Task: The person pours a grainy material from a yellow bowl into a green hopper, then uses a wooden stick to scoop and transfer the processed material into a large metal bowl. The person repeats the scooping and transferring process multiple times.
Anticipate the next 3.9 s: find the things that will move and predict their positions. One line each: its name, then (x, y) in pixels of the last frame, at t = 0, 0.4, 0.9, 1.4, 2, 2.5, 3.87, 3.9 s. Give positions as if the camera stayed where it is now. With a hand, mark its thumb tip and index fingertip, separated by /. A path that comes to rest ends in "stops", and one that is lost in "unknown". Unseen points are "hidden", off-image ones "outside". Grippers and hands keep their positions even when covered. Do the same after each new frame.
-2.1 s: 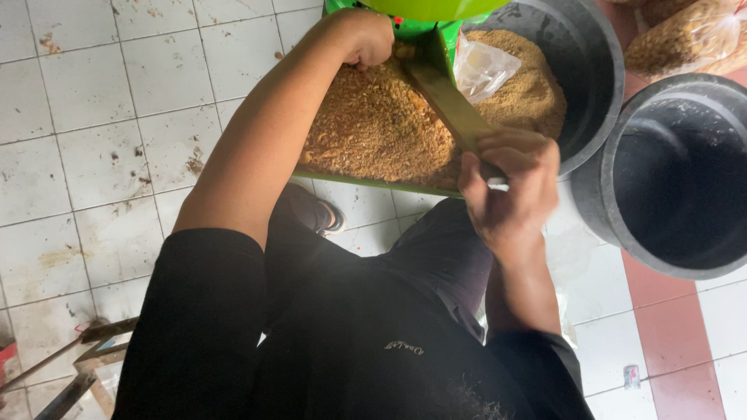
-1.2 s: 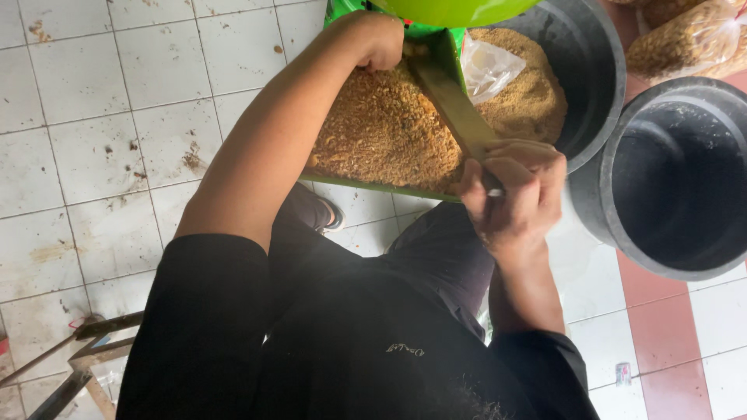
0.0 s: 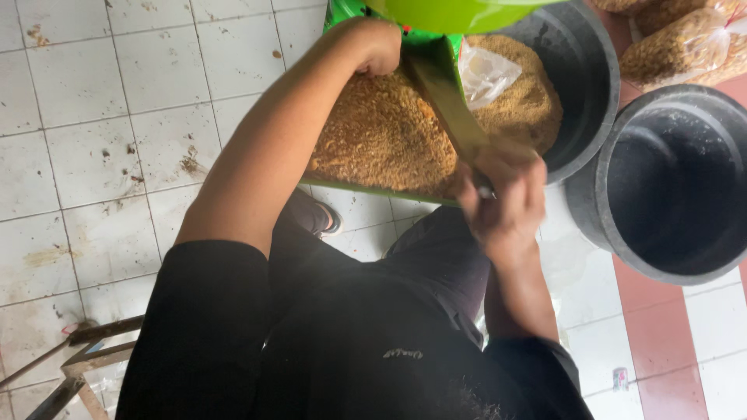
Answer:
flat wooden stick: (453, 117) (481, 142) (480, 140) (472, 141) (462, 127) (610, 163) (464, 82) (463, 78)
left hand: (375, 60)/(379, 55) (377, 59)/(381, 53) (373, 61)/(373, 58) (375, 60)/(372, 58) (381, 48)/(375, 49) (362, 68)/(373, 45) (353, 151)/(364, 117) (350, 152)/(368, 123)
right hand: (463, 168)/(489, 166) (503, 198)/(529, 196) (495, 177)/(529, 180) (477, 179)/(507, 182) (479, 175)/(500, 176) (743, 295)/(730, 271) (489, 91)/(484, 87) (481, 83)/(477, 77)

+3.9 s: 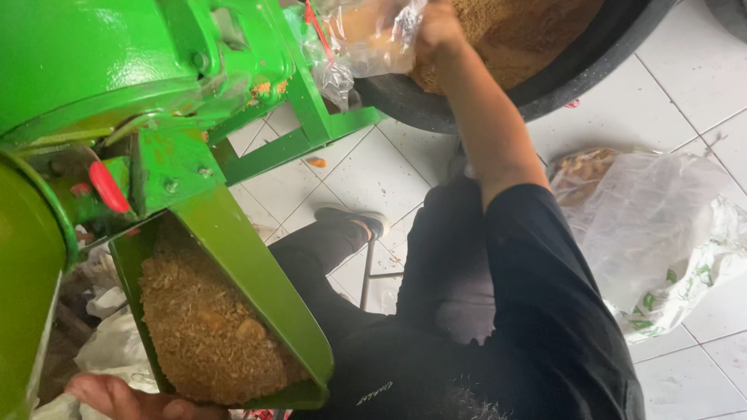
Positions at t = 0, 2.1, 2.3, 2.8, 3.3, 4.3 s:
flat wooden stick: (373, 20) (416, 27) (390, 27) (493, 37) (518, 48) (574, 74)
left hand: (198, 364)/(160, 378) (163, 385)/(120, 368) (165, 385)/(122, 367) (171, 384)/(115, 369) (170, 389)/(131, 360) (170, 395)/(127, 369)
right hand: (402, 5)/outside (469, 5)/(470, 8) (457, 6)/(455, 12) (556, 29)/(559, 36) (605, 35)/(613, 33) (559, 129)/(565, 123)

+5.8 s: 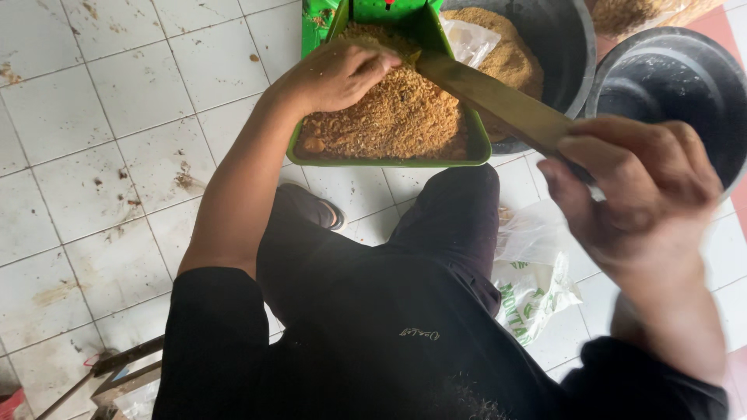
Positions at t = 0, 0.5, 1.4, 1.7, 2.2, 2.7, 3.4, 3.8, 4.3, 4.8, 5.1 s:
flat wooden stick: (511, 107) (469, 96) (468, 95) (474, 98) (466, 90) (467, 86) (470, 86) (445, 81) (484, 97) (508, 71) (463, 26)
left hand: (384, 64)/(389, 68) (368, 28)/(354, 38) (349, 48)/(345, 48) (360, 46)/(360, 46) (358, 46)/(363, 46) (358, 46)/(366, 47) (361, 44)/(374, 45) (362, 44)/(378, 44) (361, 40)/(381, 39) (359, 39)/(382, 36) (355, 38)/(374, 34)
right hand: (532, 161)/(562, 141) (483, 108)/(494, 114) (500, 122)/(509, 125) (492, 124)/(502, 133) (497, 123)/(507, 130) (498, 115)/(503, 122) (486, 102)/(494, 109) (464, 126)/(469, 124) (523, 147)/(533, 151) (577, 107)/(581, 132) (534, 22)/(537, 28)

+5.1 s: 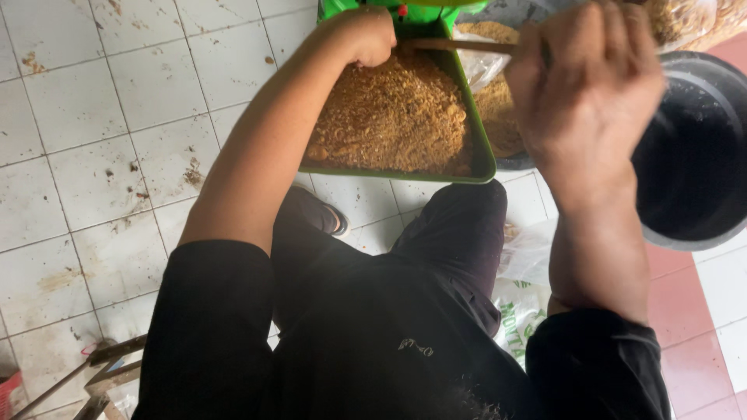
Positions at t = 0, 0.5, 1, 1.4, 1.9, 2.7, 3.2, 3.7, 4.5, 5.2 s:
flat wooden stick: (473, 47) (469, 70) (479, 43) (481, 70) (504, 114) (499, 102) (463, 82) (510, 121) (506, 126) (550, 133)
left hand: (368, 49)/(387, 46) (356, 62)/(354, 60) (357, 63)/(355, 60) (355, 65)/(352, 60) (364, 63)/(361, 60) (369, 65)/(366, 65) (351, 62)/(346, 62) (389, 42)/(399, 45) (399, 134)/(410, 88) (444, 162)/(465, 127)
right hand: (545, 47)/(547, 53) (537, 66)/(540, 85) (556, 51)/(553, 60) (539, 97)/(542, 109) (553, 168)/(573, 172) (531, 124)/(546, 133) (482, 119)/(494, 116) (510, 166)/(555, 153) (562, 191)/(588, 181) (634, 196)/(657, 179)

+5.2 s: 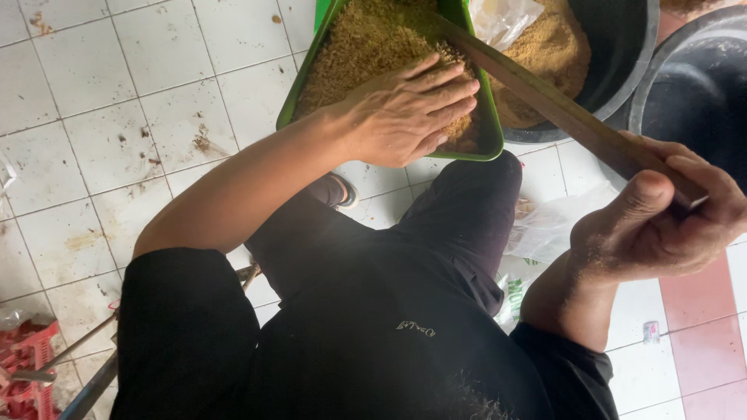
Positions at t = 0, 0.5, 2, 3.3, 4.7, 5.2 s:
flat wooden stick: (560, 111) (475, 87) (487, 84) (477, 84) (439, 64) (449, 75)
left hand: (445, 139)/(471, 99) (398, 39)/(387, 39) (385, 75)/(384, 80) (152, 98)/(142, 89) outside (360, 3)/outside
right hand: (651, 189)/(683, 169) (484, 173)/(513, 157) (522, 150)/(542, 135) (506, 151)/(531, 132) (450, 108)/(477, 89) (458, 119)/(481, 98)

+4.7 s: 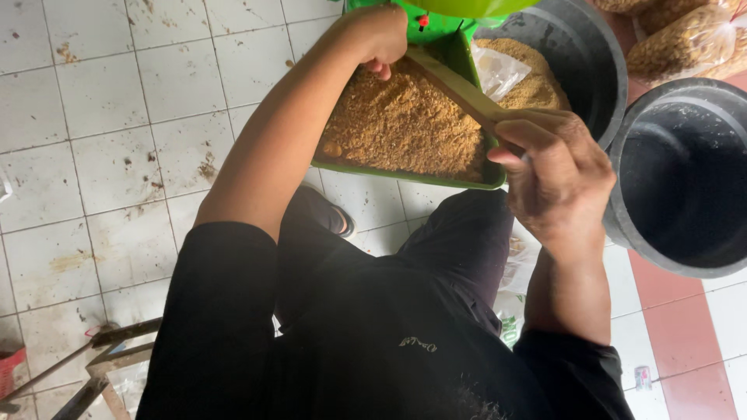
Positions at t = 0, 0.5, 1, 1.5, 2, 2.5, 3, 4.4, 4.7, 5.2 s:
flat wooden stick: (467, 97) (472, 107) (470, 95) (492, 105) (526, 117) (503, 106) (518, 94) (485, 110) (478, 108) (545, 139)
left hand: (382, 48)/(384, 45) (380, 50)/(384, 34) (383, 45)/(386, 47) (385, 61)/(380, 61) (387, 53)/(400, 53) (391, 54)/(394, 55) (392, 69)/(390, 70) (380, 63)/(388, 70) (381, 62)/(392, 66) (448, 119)/(453, 108)
right hand: (474, 133)/(498, 118) (478, 144)/(499, 127) (477, 136)/(491, 125) (514, 143)/(521, 135) (567, 183)/(595, 169) (499, 141)/(523, 126) (545, 132)/(548, 126) (476, 183)/(496, 166) (461, 191)/(481, 170) (612, 238)/(626, 213)

